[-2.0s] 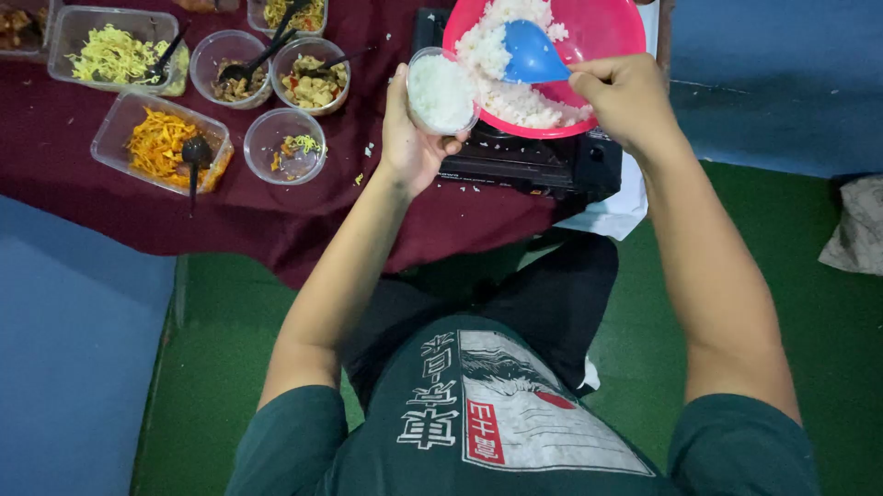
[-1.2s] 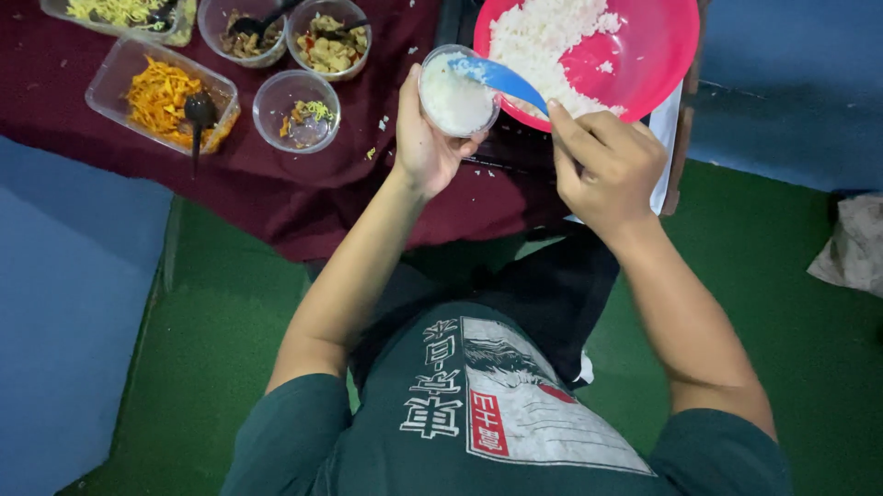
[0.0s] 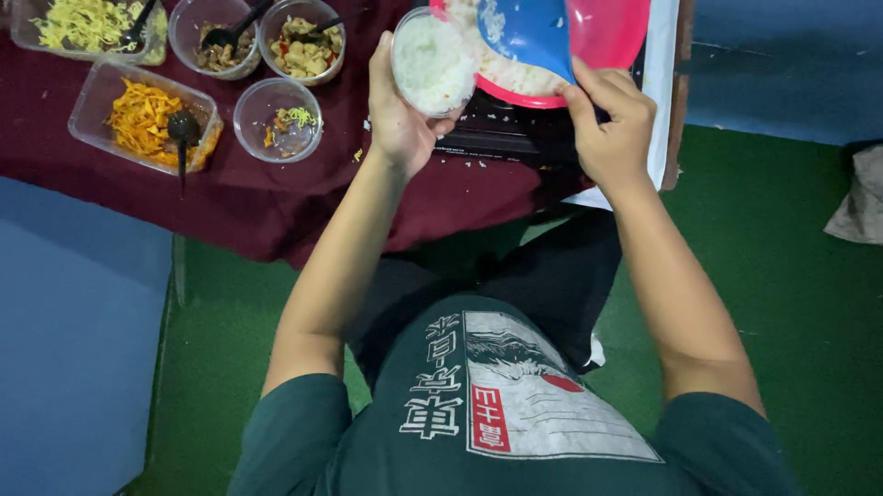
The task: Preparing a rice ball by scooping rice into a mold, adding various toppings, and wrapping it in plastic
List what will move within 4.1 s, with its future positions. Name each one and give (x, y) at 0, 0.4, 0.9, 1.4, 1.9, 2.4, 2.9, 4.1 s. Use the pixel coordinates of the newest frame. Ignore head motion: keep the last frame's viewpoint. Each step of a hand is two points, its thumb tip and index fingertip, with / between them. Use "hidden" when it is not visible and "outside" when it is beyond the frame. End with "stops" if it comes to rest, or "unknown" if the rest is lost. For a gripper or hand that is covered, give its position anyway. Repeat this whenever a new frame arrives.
clear plastic cup filled with rice: (432, 63) (428, 83) (428, 72) (407, 47) (406, 42) (408, 43) (403, 47) (418, 53)
blue rice paddle: (535, 33) (507, 69) (503, 56) (492, 28) outside hidden hidden (522, 15)
left hand: (384, 40)/(453, 44) (377, 58)/(440, 59) (379, 48)/(443, 41) (354, 29)/(425, 26) (351, 29)/(424, 19) (351, 33)/(421, 19) (345, 35)/(409, 20) (360, 35)/(434, 32)
right hand: (567, 85)/(570, 59) (557, 100)/(543, 84) (568, 93)/(543, 65) (572, 1)/outside (572, 30)/(555, 9) unknown

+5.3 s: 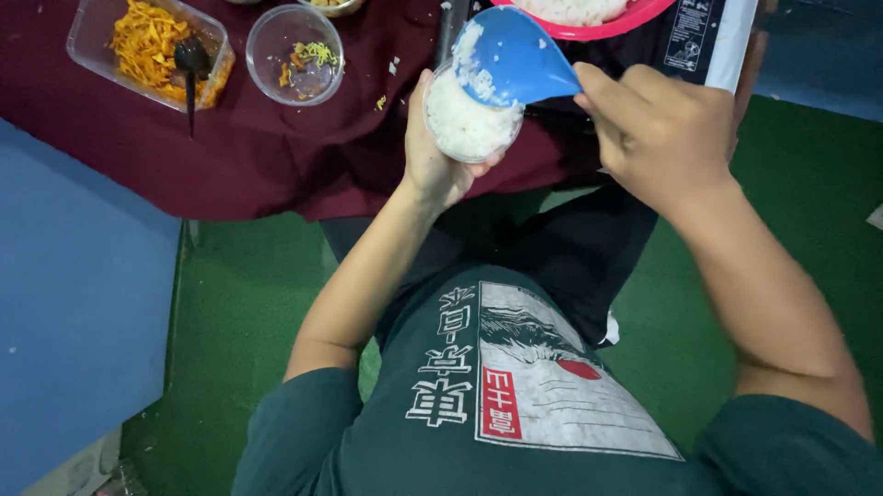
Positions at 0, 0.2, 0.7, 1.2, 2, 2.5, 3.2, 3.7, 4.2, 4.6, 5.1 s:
clear plastic cup filled with rice: (472, 114) (466, 108) (480, 122) (476, 121) (477, 140) (477, 137) (486, 137) (485, 134) (480, 127) (482, 139) (485, 142)
blue rice paddle: (521, 62) (508, 107) (528, 104) (523, 127) (529, 138) (528, 145) (537, 125) (559, 96) (526, 127) (568, 139) (534, 124)
left hand: (423, 73)/(502, 78) (420, 70)/(494, 83) (433, 86)/(507, 98) (431, 90)/(502, 91) (438, 107)/(502, 101) (433, 113)/(480, 92) (445, 107)/(498, 101) (441, 105)/(494, 109) (437, 106)/(461, 91) (436, 118)/(464, 101) (443, 115)/(472, 100)
right hand: (586, 91)/(580, 75) (578, 129)/(563, 116) (593, 135)/(575, 119) (605, 146)/(577, 136) (581, 176)/(570, 152) (582, 188)/(564, 168) (603, 168)/(585, 148) (619, 150)/(612, 126) (568, 179)/(559, 153) (614, 186)/(608, 161) (600, 158)/(590, 134)

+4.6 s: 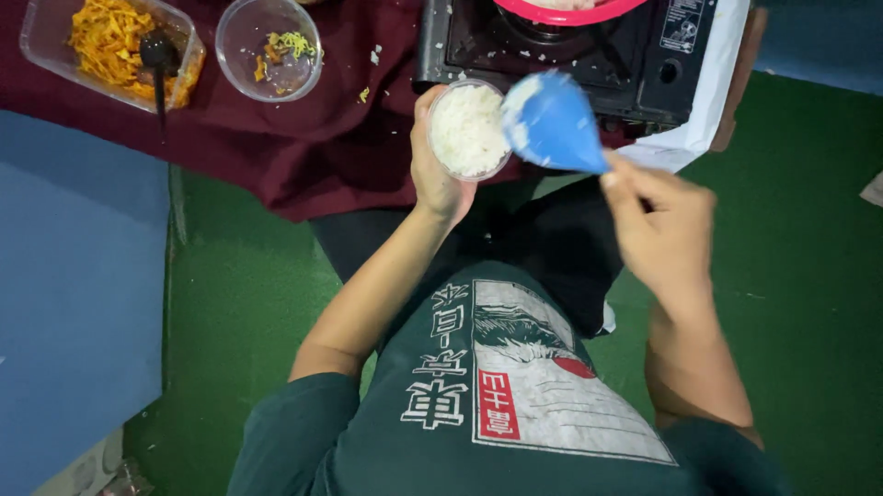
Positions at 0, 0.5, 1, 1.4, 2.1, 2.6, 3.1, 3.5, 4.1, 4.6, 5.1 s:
clear plastic cup filled with rice: (469, 130) (472, 133) (472, 119) (460, 104) (471, 114) (465, 95) (481, 98) (485, 113) (486, 113) (487, 106) (483, 95)
blue rice paddle: (559, 128) (522, 113) (563, 79) (551, 101) (553, 105) (518, 109) (543, 111) (531, 127) (539, 119) (535, 112) (547, 91)
left hand: (420, 109)/(449, 89) (426, 106)/(456, 89) (432, 97)/(464, 69) (409, 68)/(465, 59) (427, 75)/(466, 59) (421, 62)/(482, 49) (440, 65)/(493, 58) (444, 64)/(502, 80) (454, 64)/(502, 75) (449, 58)/(502, 76) (441, 38)/(493, 63)
right hand: (607, 176)/(600, 150) (592, 147)/(582, 123) (626, 132)/(617, 108) (602, 151)/(590, 130) (602, 141)/(589, 125) (591, 144)/(573, 124) (596, 154)/(588, 135) (582, 155)/(575, 131) (586, 147)/(580, 126) (586, 146)/(578, 122) (597, 131)/(597, 109)

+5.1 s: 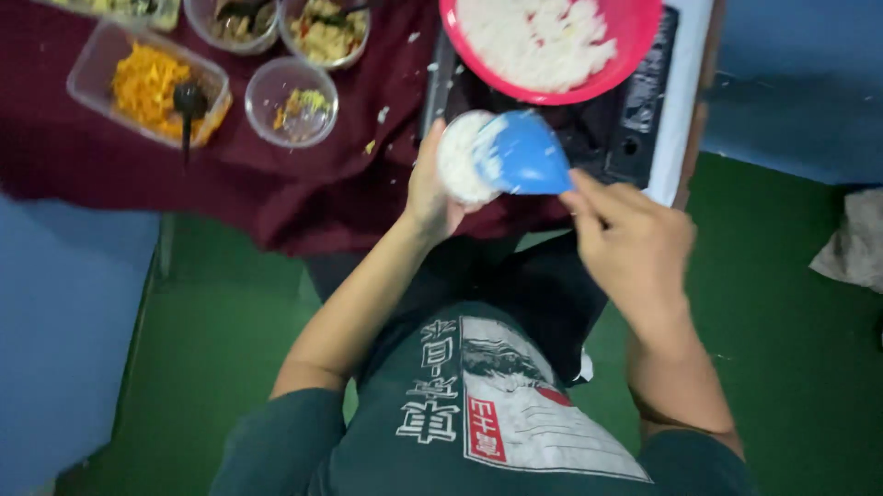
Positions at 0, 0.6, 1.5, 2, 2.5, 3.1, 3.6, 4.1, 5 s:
clear plastic cup filled with rice: (473, 158) (469, 163) (470, 166) (464, 164) (458, 154) (458, 158) (455, 157) (451, 156) (454, 164)
blue rice paddle: (527, 158) (506, 160) (525, 137) (491, 160) (503, 186) (526, 184) (513, 174) (529, 174) (499, 168)
left hand: (440, 111)/(482, 134) (436, 127)/(482, 123) (429, 132)/(476, 138) (428, 129)/(478, 150) (420, 124)/(462, 141) (422, 133)/(485, 146) (421, 130)/(479, 138) (412, 131)/(472, 136) (414, 137)/(470, 141)
right hand: (568, 193)/(567, 175) (555, 188)/(546, 171) (574, 181)/(568, 158) (548, 202)/(532, 187) (543, 223)/(525, 212) (562, 225)/(552, 211) (558, 210)/(545, 197) (562, 211)/(555, 199) (551, 202)/(542, 186)

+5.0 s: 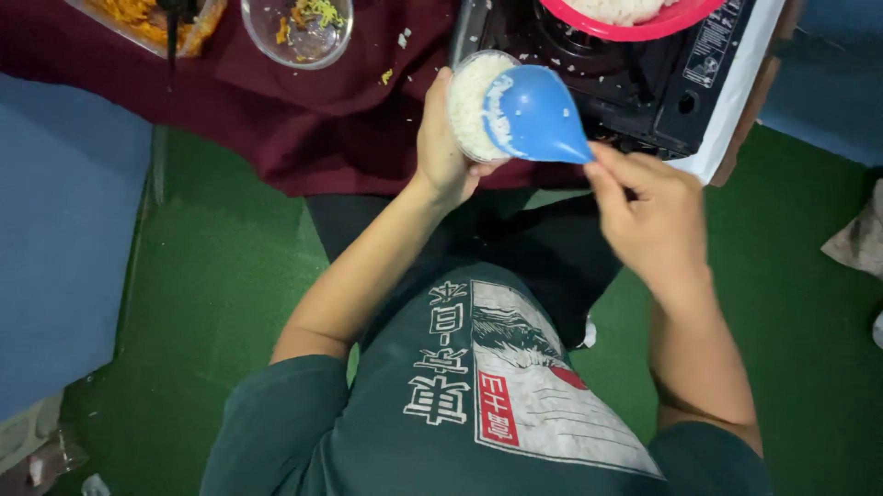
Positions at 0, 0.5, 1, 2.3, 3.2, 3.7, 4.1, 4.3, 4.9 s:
clear plastic cup filled with rice: (487, 107) (476, 101) (485, 108) (469, 124) (473, 111) (476, 105) (459, 106) (449, 98) (441, 100)
blue rice paddle: (541, 118) (544, 75) (553, 76) (540, 121) (515, 113) (521, 111) (543, 89) (528, 104) (508, 94)
left hand: (445, 71)/(509, 81) (432, 69)/(496, 89) (435, 71)/(484, 111) (427, 89)/(481, 107) (435, 68)/(492, 97) (442, 78)/(485, 79) (413, 72)/(472, 61) (403, 68)/(466, 59) (395, 69)/(447, 55)
right hand: (595, 165)/(587, 144) (604, 129)/(597, 110) (601, 129)/(595, 110) (589, 134)/(584, 124) (566, 146)/(564, 137) (580, 148)/(578, 139) (586, 145)/(585, 136) (582, 141)/(579, 135) (556, 131)/(554, 127)

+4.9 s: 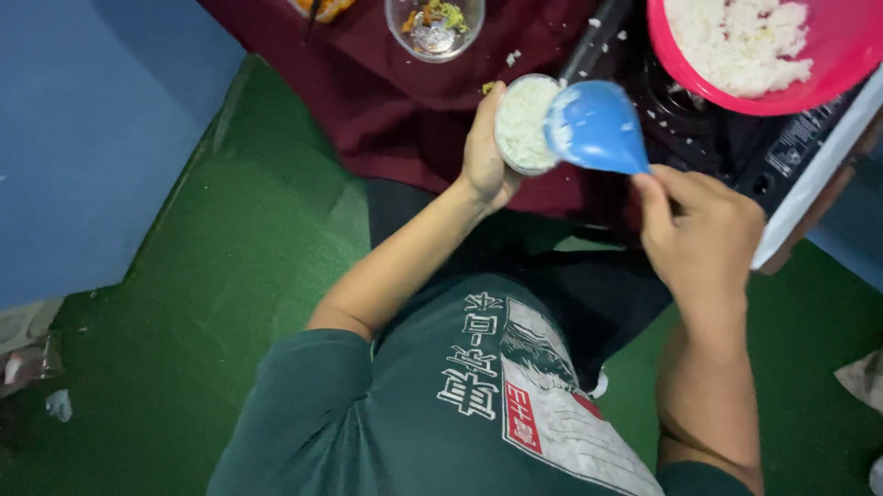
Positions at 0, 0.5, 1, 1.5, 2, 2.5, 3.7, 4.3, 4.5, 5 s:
clear plastic cup filled with rice: (533, 124) (559, 129) (565, 180) (567, 216) (572, 189) (561, 62) outside outside outside outside
blue rice paddle: (603, 132) (641, 89) (635, 102) (629, 146) (628, 106) (795, 22) outside outside outside outside
left hand: (500, 85)/(551, 85) (522, 100)/(565, 103) (540, 142)/(556, 159) (546, 171)/(567, 184) (549, 138)/(572, 155) (516, 15)/(561, 19) outside outside outside outside
right hand: (640, 177)/(638, 173) (653, 156)/(653, 189) (530, 231)/(607, 160) (527, 261)/(606, 235) (537, 231)/(614, 197) (794, 113)/(802, 103) outside outside outside outside

